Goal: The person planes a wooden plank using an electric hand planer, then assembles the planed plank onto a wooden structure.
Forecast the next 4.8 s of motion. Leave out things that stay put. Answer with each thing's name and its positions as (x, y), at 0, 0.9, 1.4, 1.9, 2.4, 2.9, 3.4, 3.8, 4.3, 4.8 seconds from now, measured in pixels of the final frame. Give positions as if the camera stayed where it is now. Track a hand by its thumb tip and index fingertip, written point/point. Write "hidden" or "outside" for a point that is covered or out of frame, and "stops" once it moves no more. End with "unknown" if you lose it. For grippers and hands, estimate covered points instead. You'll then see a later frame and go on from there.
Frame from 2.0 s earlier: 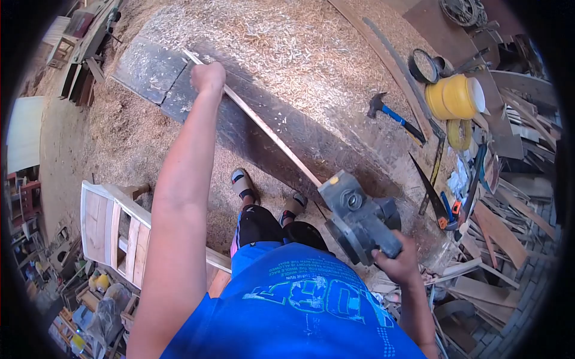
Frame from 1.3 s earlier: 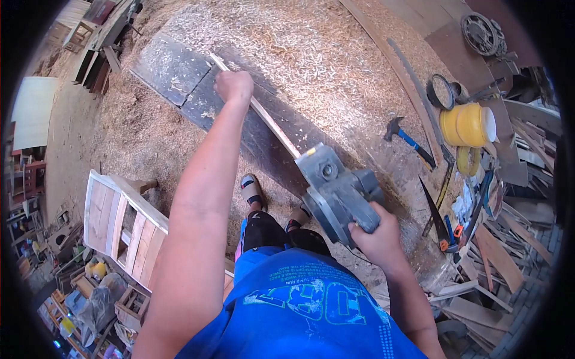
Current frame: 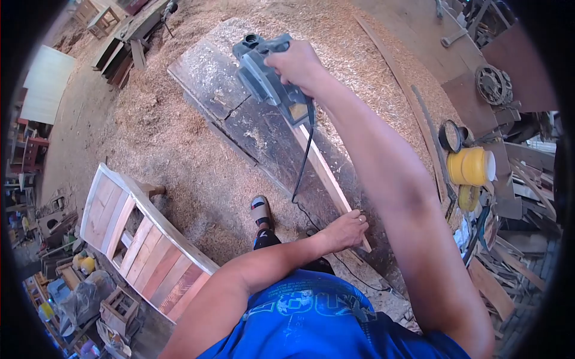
grey electric hand planer: (270, 75) (396, 254) (388, 259) (374, 251) (366, 228) (353, 203) (323, 159) (293, 118) (271, 88) (301, 116)
pale wooden plank: (322, 167) (306, 188) (321, 169) (318, 166) stops
left hand: (355, 240)/(353, 236) (319, 174)/(287, 157) (326, 141)/(306, 139) (320, 134)/(302, 134) (321, 133)/(302, 130) (249, 124)/(227, 134) (247, 122)/(227, 127) (245, 122)/(225, 126) (246, 121)/(227, 125) (245, 121)/(230, 125)
right hand: (267, 62)/(275, 66) (402, 259)/(405, 253) (392, 280)/(396, 271) (380, 274)/(385, 266) (372, 250)/(377, 243) (358, 222)/(362, 212) (330, 168)/(335, 158) (300, 118)/(303, 116) (273, 83)/(277, 81) (309, 118)/(309, 112)

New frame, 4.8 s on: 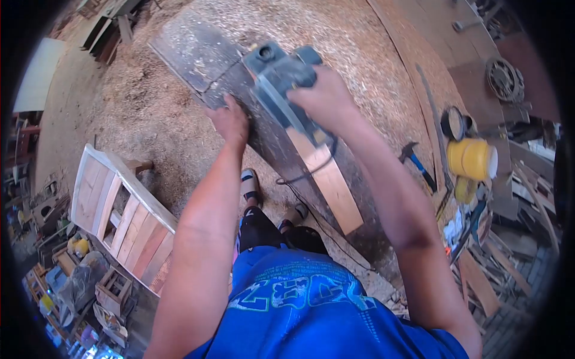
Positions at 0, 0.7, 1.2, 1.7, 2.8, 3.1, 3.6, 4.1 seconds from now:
grey electric hand planer: (286, 88) (419, 214) (420, 204) (419, 205) (408, 223) (372, 254) (366, 239) (361, 224)
pale wooden plank: (308, 144) (308, 144) (309, 147) (377, 106) (306, 142) (305, 143) (303, 141) (303, 137)
left hand: (226, 94)/(211, 98) outside/(465, 356) (299, 162)/(299, 154) (370, 150)/(363, 103) (312, 111)/(290, 101) (311, 108)/(288, 107) (310, 106)/(284, 96) (310, 106)/(290, 110)
right hand: (294, 91)/(295, 84) (424, 215)/(426, 215) (427, 203)/(429, 202) (429, 203)/(429, 204) (409, 234)/(412, 230) (374, 277)/(379, 268) (371, 264)/(376, 256) (366, 250)/(371, 239)

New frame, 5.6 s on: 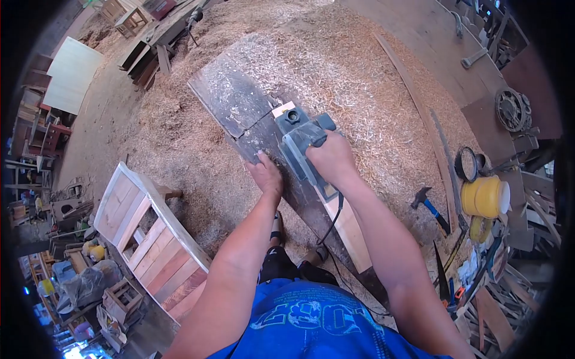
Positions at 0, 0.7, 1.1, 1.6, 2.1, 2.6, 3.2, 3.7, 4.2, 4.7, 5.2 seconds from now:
grey electric hand planer: (307, 145) (265, 101) (321, 133) (456, 286) (421, 274) outside outside hidden hidden hidden hidden
pale wooden plank: (329, 190) (329, 190) (329, 190) (329, 190) (311, 200) (272, 219) (174, 221) (157, 235) (139, 240) (142, 236) (146, 232)
left hand: (257, 150)/(251, 154) (260, 152)/(249, 156) (262, 150)/(252, 153) (332, 191)/(298, 171) (327, 237)/(311, 233) (250, 254)/(256, 260) (170, 244)/(184, 246) (152, 245)/(161, 245) (135, 239)/(143, 239) (139, 235)/(147, 232) (156, 228)/(155, 230)
right hand: (311, 147)/(316, 144) (281, 101)/(290, 99) (314, 133)/(319, 125) (432, 248)/(435, 248) (443, 244)/(451, 239) (279, 282)/(281, 276) (200, 263)/(212, 263) (208, 195)/(212, 188) (295, 121)/(315, 113) (296, 123)/(317, 116) (291, 125)/(310, 118)

